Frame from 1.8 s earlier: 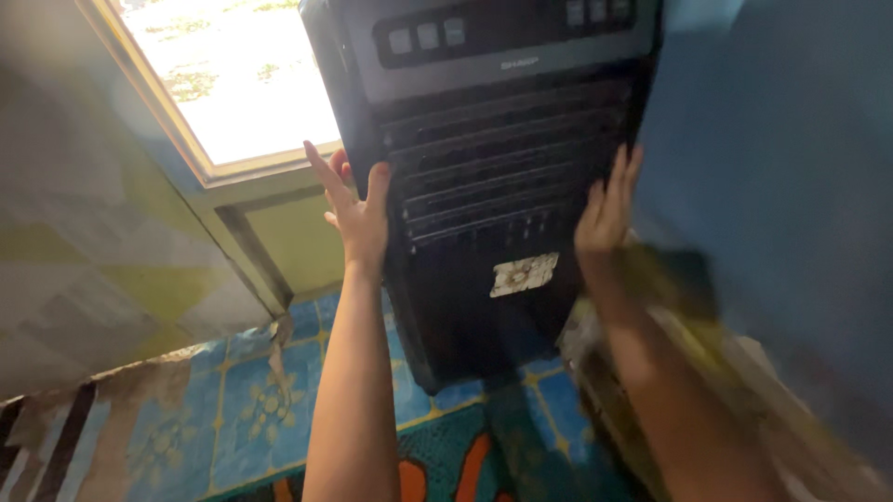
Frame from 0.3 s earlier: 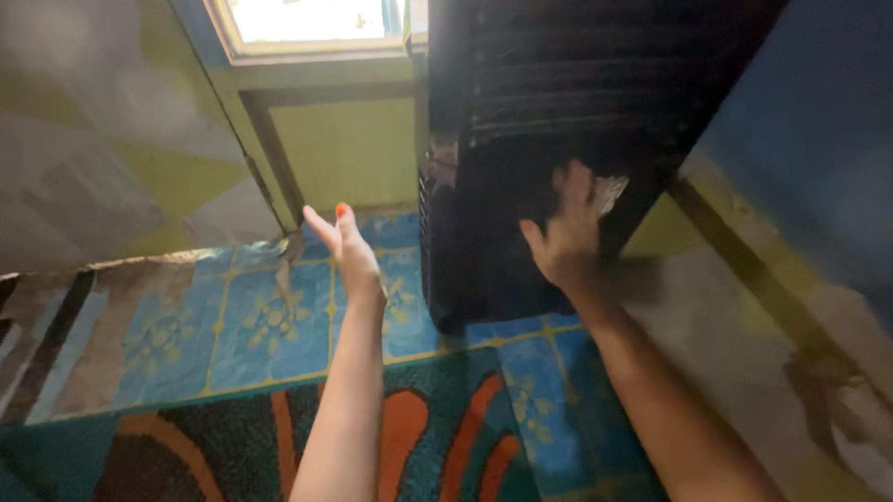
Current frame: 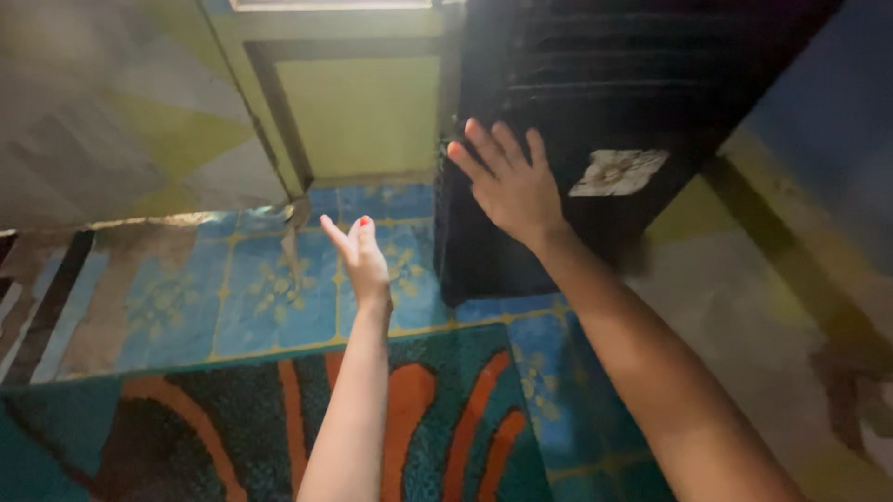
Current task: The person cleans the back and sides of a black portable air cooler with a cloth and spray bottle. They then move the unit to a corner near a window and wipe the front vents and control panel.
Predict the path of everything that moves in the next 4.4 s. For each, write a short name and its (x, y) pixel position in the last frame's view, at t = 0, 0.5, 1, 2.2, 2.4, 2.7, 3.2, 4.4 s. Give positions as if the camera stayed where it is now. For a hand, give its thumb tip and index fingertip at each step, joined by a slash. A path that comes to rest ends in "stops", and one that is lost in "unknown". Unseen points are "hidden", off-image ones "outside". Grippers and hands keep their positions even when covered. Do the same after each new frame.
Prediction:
dark cleaning cloth: (497, 148) (475, 194) (477, 261) (513, 251) (530, 275) (589, 247) (604, 257) (672, 192)
left hand: (363, 224)/(322, 220) (386, 249)/(348, 244) (378, 273)/(340, 265) (418, 278)/(381, 262) (422, 286)/(386, 270) (429, 288)/(395, 271) (441, 285)/(410, 268) (487, 253)/(442, 218)
right hand: (479, 187)/(457, 149) (486, 234)/(453, 211) (479, 272)/(452, 258) (510, 268)/(497, 249) (527, 302)/(513, 282) (563, 261)/(568, 243) (588, 259)/(619, 242) (665, 191)/(705, 167)

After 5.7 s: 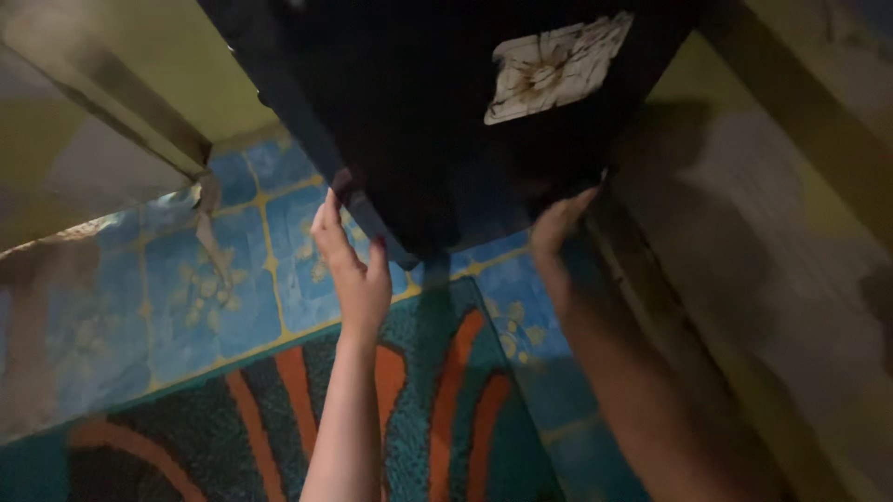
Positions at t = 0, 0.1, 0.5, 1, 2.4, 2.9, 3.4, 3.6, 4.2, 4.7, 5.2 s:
dark cleaning cloth: (561, 202) (556, 206) (511, 230) (516, 237) (436, 249) (546, 135) (635, 102) (495, 80) (498, 87) (498, 162) (475, 166)
left hand: (375, 237)/(333, 185) (378, 236)/(335, 186) (385, 236)/(335, 186) (389, 241)/(334, 190) (373, 269)/(337, 208) (362, 248)/(323, 207) (354, 230)/(326, 196) (358, 226)/(330, 192) (353, 240)/(324, 205) (352, 240)/(320, 203) (363, 241)/(326, 201)
right hand: (571, 192)/(595, 189) (567, 199)/(589, 198) (519, 220)/(531, 225) (497, 218)/(511, 209) (441, 221)/(427, 210) (522, 150)/(575, 119) (631, 97)/(625, 65) (491, 98)/(470, 66) (436, 157)/(450, 98) (479, 181)/(482, 158) (446, 201)/(454, 174)

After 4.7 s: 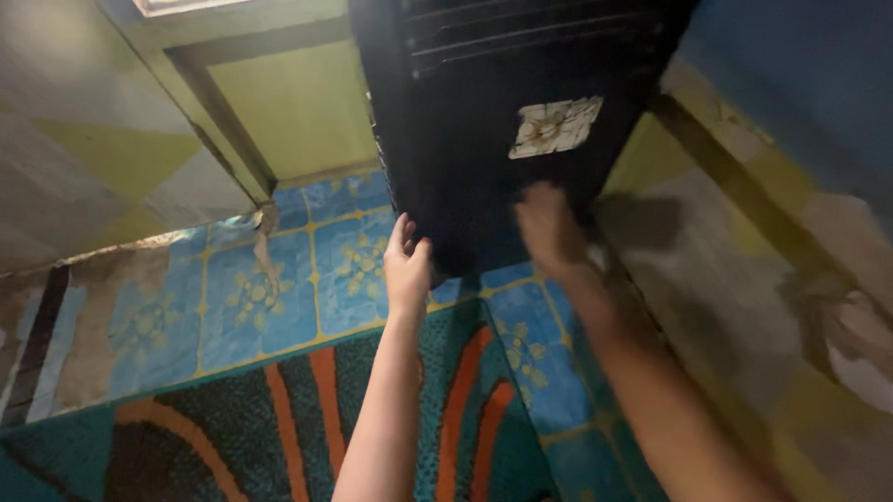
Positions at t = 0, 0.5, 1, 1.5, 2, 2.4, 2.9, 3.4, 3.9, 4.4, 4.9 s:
dark cleaning cloth: (539, 198) (520, 200) (649, 92) (495, 98) (663, 67) outside outside hidden hidden hidden hidden
gray air cooler vent louvers: (537, 31) (537, 31) (537, 31) (537, 31) (537, 31) (537, 31) outside outside (560, 2) outside (551, 1)
left hand: (425, 242)/(403, 214) (434, 243)/(409, 212) (420, 244)/(393, 214) (420, 217)/(392, 184) (407, 133)/(390, 103) (479, 45)/outside (492, 33)/outside (492, 27)/outside (473, 86)/outside (466, 123)/(444, 52) (474, 111)/(443, 44)
right hand: (524, 210)/(526, 195) (495, 225)/(503, 205) (627, 109)/(644, 74) (508, 110)/(485, 87) (673, 84)/(657, 61) outside (703, 13)/outside (706, 15)/outside (687, 76)/outside (672, 99)/(682, 17) (659, 93)/(663, 20)

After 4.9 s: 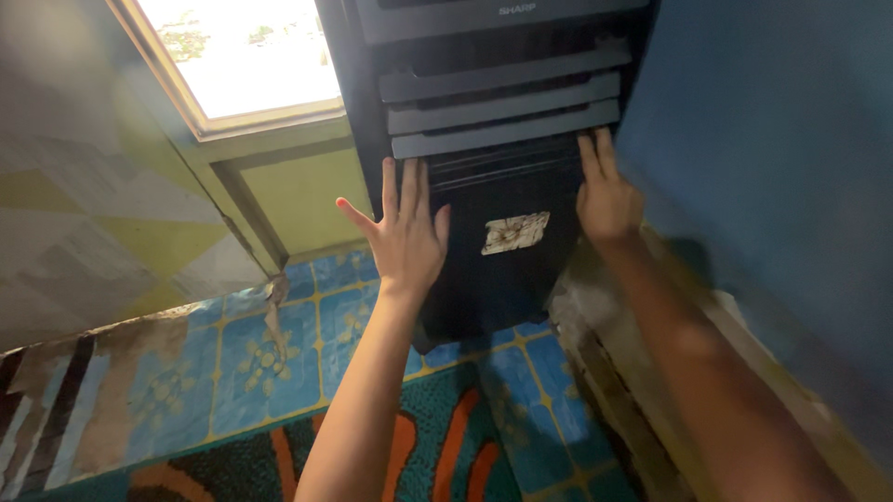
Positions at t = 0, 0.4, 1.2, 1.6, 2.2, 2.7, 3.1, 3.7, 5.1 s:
dark cleaning cloth: hidden hidden (572, 148) (578, 147) (582, 157) (582, 171) (620, 117) (637, 136) (620, 69)
left hand: (444, 209)/(417, 163) (444, 202)/(415, 162) (414, 164)/(416, 173) (414, 164)/(416, 172) (416, 180)/(419, 172) (416, 198)/(420, 185) (383, 151)/(395, 140) (397, 150)/(385, 121) (382, 151)/(343, 119)
right hand: (593, 184)/(587, 134) (591, 189)/(579, 145) (569, 136)/(574, 133) (574, 138)/(582, 118) (576, 149)/(580, 125) (578, 168)/(583, 137) (602, 104)/(612, 85) (633, 110)/(636, 102) (586, 90)/(620, 46)

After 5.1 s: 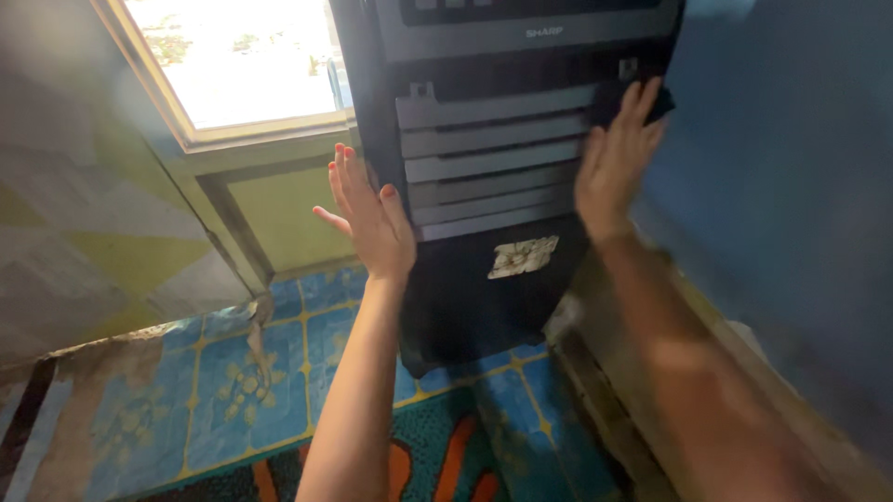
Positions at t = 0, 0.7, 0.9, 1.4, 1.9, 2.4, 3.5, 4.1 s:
dark cleaning cloth: (631, 106) (487, 167) (569, 160) (489, 175) (564, 188) (463, 229) (605, 103) (450, 126)
right hand: (596, 125)/(632, 84) (478, 207)/(474, 162) (544, 196)/(559, 152) (451, 231)/(462, 179) (520, 234)/(544, 185) (432, 276)/(449, 225) (590, 108)/(597, 78) (448, 149)/(440, 102)

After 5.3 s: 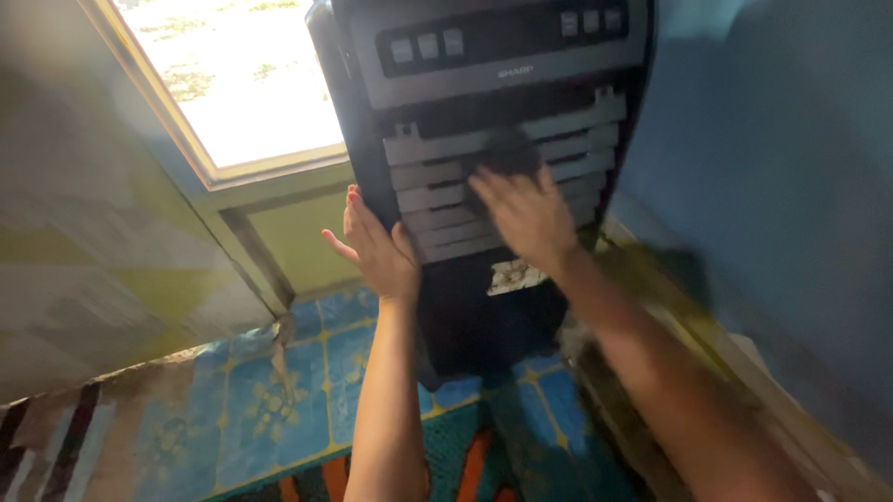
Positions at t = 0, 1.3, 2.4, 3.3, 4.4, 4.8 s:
dark cleaning cloth: (505, 165) (467, 193) (450, 142) (498, 151) (575, 188) (440, 223)
right hand: (497, 209)/(479, 173) (472, 222)/(450, 198) (450, 167)/(442, 127) (472, 197)/(484, 145) (587, 195)/(576, 172) (456, 255)/(433, 236)

